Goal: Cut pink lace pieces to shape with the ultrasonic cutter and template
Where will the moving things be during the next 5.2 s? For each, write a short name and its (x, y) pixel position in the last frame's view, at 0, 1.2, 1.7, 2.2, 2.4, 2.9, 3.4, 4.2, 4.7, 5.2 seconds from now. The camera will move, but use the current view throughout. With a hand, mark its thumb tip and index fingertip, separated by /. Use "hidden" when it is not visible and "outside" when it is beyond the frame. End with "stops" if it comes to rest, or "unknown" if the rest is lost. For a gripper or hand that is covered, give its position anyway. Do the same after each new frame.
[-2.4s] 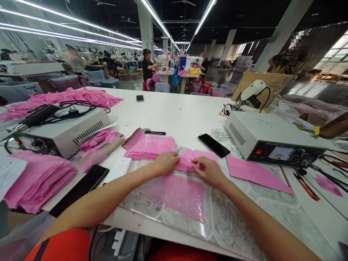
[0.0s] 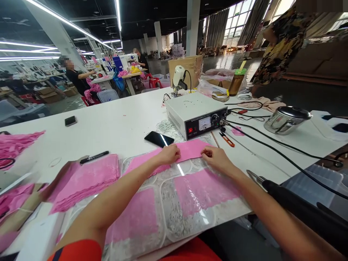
plain pink fabric piece: (191, 149) (189, 151) (202, 177) (209, 187) (209, 189) (204, 189) (207, 188) (196, 182) stops
left hand: (182, 157)/(182, 152) (184, 154)/(183, 151) (184, 181)/(183, 186) (188, 195)/(185, 203) (188, 198)/(188, 203) (185, 200)/(185, 206) (193, 208)/(189, 207) (231, 189)/(232, 197) (233, 192)/(234, 198) (231, 189)/(231, 200)
right hand: (203, 155)/(202, 157) (191, 156)/(190, 153) (226, 179)/(219, 179) (238, 193)/(229, 192) (238, 195)/(228, 193) (239, 196)/(226, 190) (246, 195)/(237, 190) (242, 191)/(233, 186) stops

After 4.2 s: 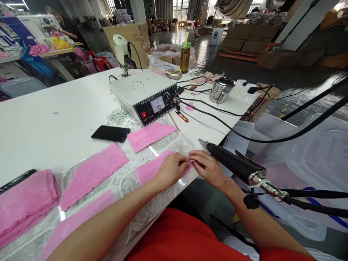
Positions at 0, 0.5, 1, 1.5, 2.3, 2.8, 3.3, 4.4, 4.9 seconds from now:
plain pink fabric piece: (155, 168) (154, 168) (154, 168) (153, 168) (150, 170) (98, 223) (100, 229) (80, 227) (80, 227)
plain pink fabric piece: hidden hidden hidden hidden (185, 161) (185, 161) (185, 161) (173, 168) (169, 170)
left hand: (186, 162)/(187, 169) (188, 164)/(189, 169) (185, 163)/(186, 172) (184, 164)/(185, 169) (133, 159)/(132, 166) outside outside (141, 194)/(149, 181) (143, 196)/(149, 181)
right hand: (193, 161)/(187, 160) (193, 161)/(187, 160) (193, 161)/(187, 159) (197, 162)/(188, 158) (155, 185)/(152, 173) (105, 231)/(96, 244) (108, 215)/(99, 220) (181, 148)/(179, 149) (171, 152)/(172, 155)

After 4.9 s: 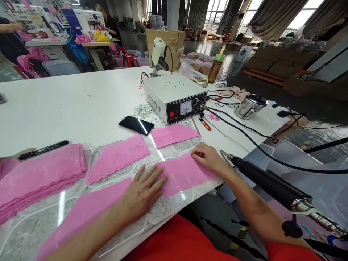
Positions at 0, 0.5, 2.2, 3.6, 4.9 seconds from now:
black handheld ultrasonic cutter: (266, 183) (266, 183) (261, 181) (312, 186) (246, 194)
left hand: (161, 189)/(168, 177) (161, 190)/(167, 178) (194, 182)/(205, 173) (193, 184)/(203, 175) (166, 188)/(170, 176)
right hand: (193, 154)/(193, 157) (194, 153)/(193, 157) (237, 172)/(254, 162) (282, 173)/(275, 170) (243, 194)/(236, 181)

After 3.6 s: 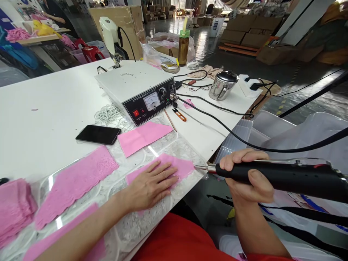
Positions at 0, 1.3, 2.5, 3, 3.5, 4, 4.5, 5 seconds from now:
black handheld ultrasonic cutter: (280, 178) (211, 210) (172, 235) outside outside outside outside outside
left hand: (170, 191)/(180, 178) (140, 205)/(145, 189) (141, 207)/(143, 186) outside outside outside outside outside
right hand: (249, 167)/(244, 163) (205, 215)/(197, 198) (161, 238)/(154, 225) outside/(118, 260) outside outside outside outside

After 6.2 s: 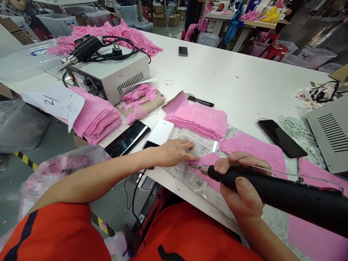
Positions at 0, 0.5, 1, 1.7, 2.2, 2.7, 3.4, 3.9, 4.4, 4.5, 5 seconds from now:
black handheld ultrasonic cutter: (283, 194) (276, 192) (274, 191) (272, 189) (267, 185) (333, 193) (319, 169) (310, 165) outside outside outside
left hand: (182, 154)/(197, 160) (183, 154)/(198, 161) (183, 154)/(199, 160) (183, 155)/(199, 160) (182, 155)/(200, 160) (180, 153)/(196, 155) (199, 166)/(212, 165) (202, 167)/(213, 166) (201, 164)/(213, 164) (200, 163)/(213, 164) (201, 164)/(216, 165)
right hand: (237, 175)/(241, 165) (234, 173)/(238, 164) (231, 174)/(235, 164) (233, 173)/(237, 165) (229, 169)/(233, 163) (275, 169)/(284, 159) (277, 152)/(284, 147) (273, 149)/(277, 146) (315, 156)/(324, 152) outside outside

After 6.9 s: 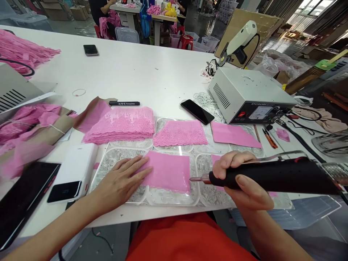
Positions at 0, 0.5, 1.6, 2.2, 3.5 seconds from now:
black handheld ultrasonic cutter: (272, 176) (268, 178) (222, 149) (207, 145) (175, 145)
left hand: (139, 177)/(152, 169) (139, 177)/(152, 169) (140, 179)/(152, 171) (141, 181)/(151, 172) (123, 204)/(132, 188)
right hand: (239, 177)/(235, 167) (234, 175)/(231, 168) (196, 146)/(198, 142) (184, 143)/(186, 140) (154, 147)/(155, 142)

